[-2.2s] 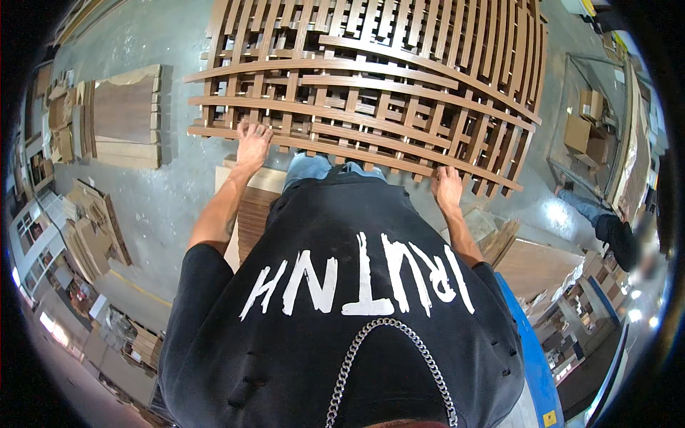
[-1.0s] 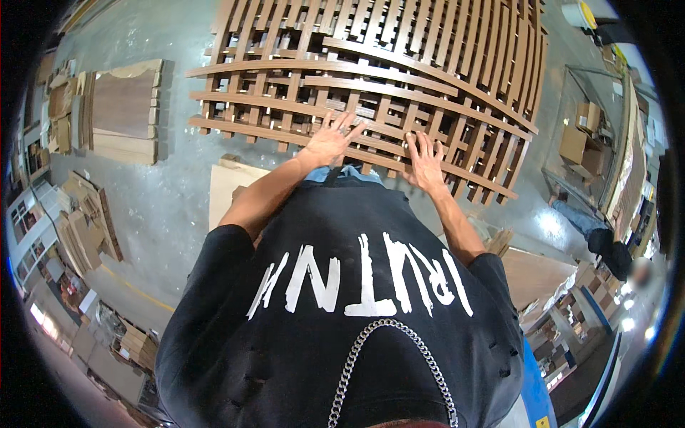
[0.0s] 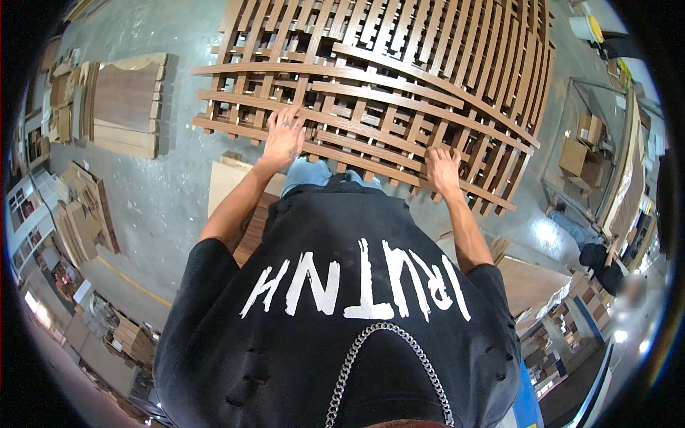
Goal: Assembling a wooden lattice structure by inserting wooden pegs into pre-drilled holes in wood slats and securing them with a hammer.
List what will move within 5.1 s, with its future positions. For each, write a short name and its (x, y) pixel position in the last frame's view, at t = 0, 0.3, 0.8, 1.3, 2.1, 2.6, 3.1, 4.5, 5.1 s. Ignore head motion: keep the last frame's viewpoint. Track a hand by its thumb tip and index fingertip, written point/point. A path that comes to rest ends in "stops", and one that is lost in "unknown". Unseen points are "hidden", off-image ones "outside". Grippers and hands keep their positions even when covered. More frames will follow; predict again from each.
long brown wooden slat: (433, 107) (427, 111) (423, 127) (420, 143) (429, 149) (412, 143) (422, 145) stops
left hand: (303, 131)/(303, 116) (311, 94)/(315, 83) (328, 109)/(333, 94) (309, 116)/(321, 101) (307, 112)/(310, 97) (311, 113)/(309, 105) (197, 93)/(189, 98) (286, 141)/(290, 121) (285, 146)/(286, 133)
right hand: (434, 161)/(432, 149) (450, 124)/(449, 112) (449, 141)/(447, 129) (448, 159)/(444, 147) (449, 165)/(450, 153) (465, 169)/(465, 156) (461, 182)/(467, 165) (453, 187)/(463, 173) (458, 186)/(461, 172)

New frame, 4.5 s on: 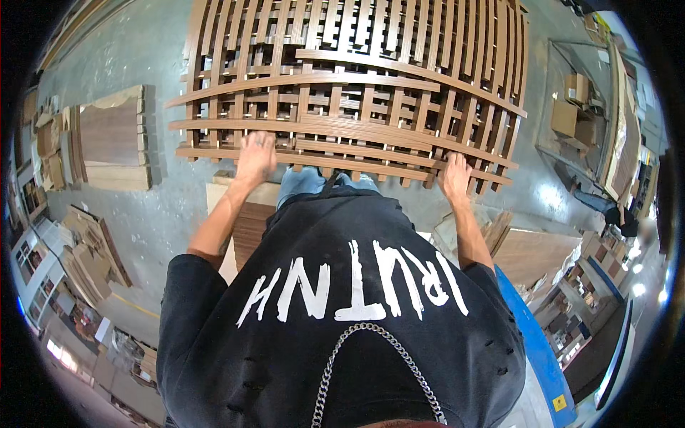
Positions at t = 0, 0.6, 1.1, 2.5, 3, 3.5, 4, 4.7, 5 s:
long brown wooden slat: (300, 78) (300, 78) (299, 81) (301, 104) (304, 101) (304, 102) (306, 102) (312, 101) (312, 101)
left hand: (267, 154)/(268, 135) (268, 159)/(266, 147) (246, 92)/(253, 76) (258, 107)/(261, 97) (253, 104)/(258, 93) (260, 104)/(266, 93) (267, 106)/(271, 95) (269, 92)/(273, 74) (285, 68)/(295, 52)
right hand: (444, 171)/(452, 155) (448, 169)/(449, 154) (423, 94)/(421, 80) (426, 126)/(425, 115) (433, 131)/(431, 119) (439, 132)/(437, 120) (442, 136)/(441, 121) (455, 97)/(459, 85) (458, 87)/(456, 81)

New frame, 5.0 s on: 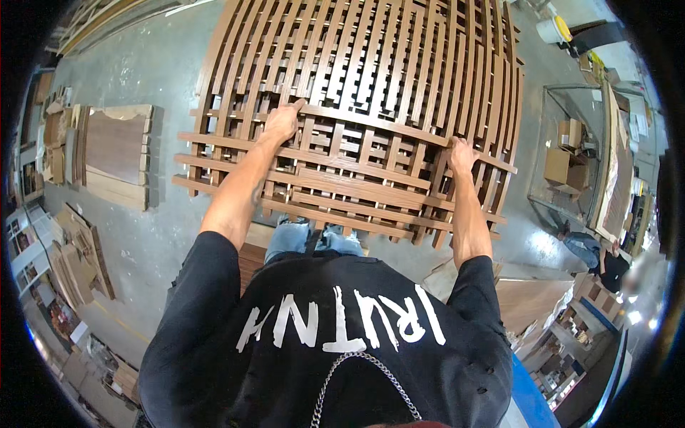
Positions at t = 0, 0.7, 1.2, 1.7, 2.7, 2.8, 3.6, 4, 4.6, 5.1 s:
long brown wooden slat: (415, 133) (407, 167) (418, 171) (415, 140) hidden hidden hidden hidden hidden hidden
left hand: (291, 116)/(302, 101) (282, 144)/(296, 133) (283, 143)/(290, 117) (275, 118)/(277, 105) (488, 261)/(486, 255) (507, 260)/(505, 254) (493, 228)/(487, 226) (487, 221)/(474, 218) (465, 254)/(457, 254) (466, 247)/(451, 252)
right hand: (454, 144)/(451, 138) (446, 182)/(444, 177) (441, 204)/(447, 191) (383, 308)/(388, 306) (421, 310)/(419, 307) (442, 305)/(439, 303) (531, 299)/(528, 299) (557, 257)/(554, 259) (564, 170)/(561, 173) (553, 144)/(550, 145)

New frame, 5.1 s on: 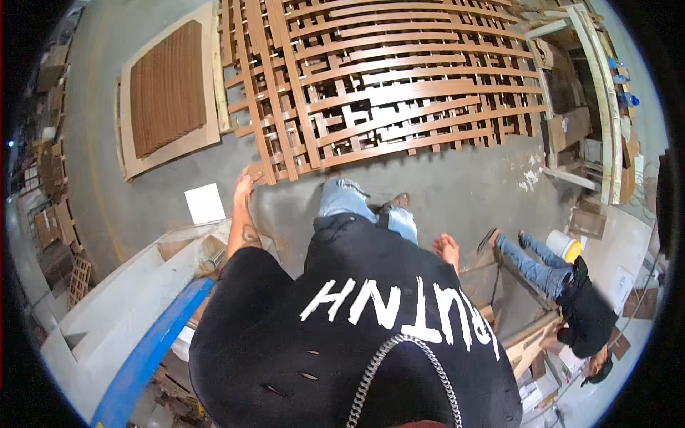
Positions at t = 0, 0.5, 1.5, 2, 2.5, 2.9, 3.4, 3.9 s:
left hand: (257, 172)/(248, 166) (244, 150)/(247, 146) (254, 164)/(261, 168) (283, 165)/(287, 160) (443, 171)/(444, 164) (536, 223)/(528, 217) (570, 198)/(565, 201) unknown
right hand: (443, 236)/(439, 236) (416, 183)/(416, 182) (421, 142)/(420, 141) (390, 258)/(390, 260) (443, 286)/(441, 283) (531, 240)/(528, 234) (570, 214)/(567, 205) (592, 212)/(587, 213)

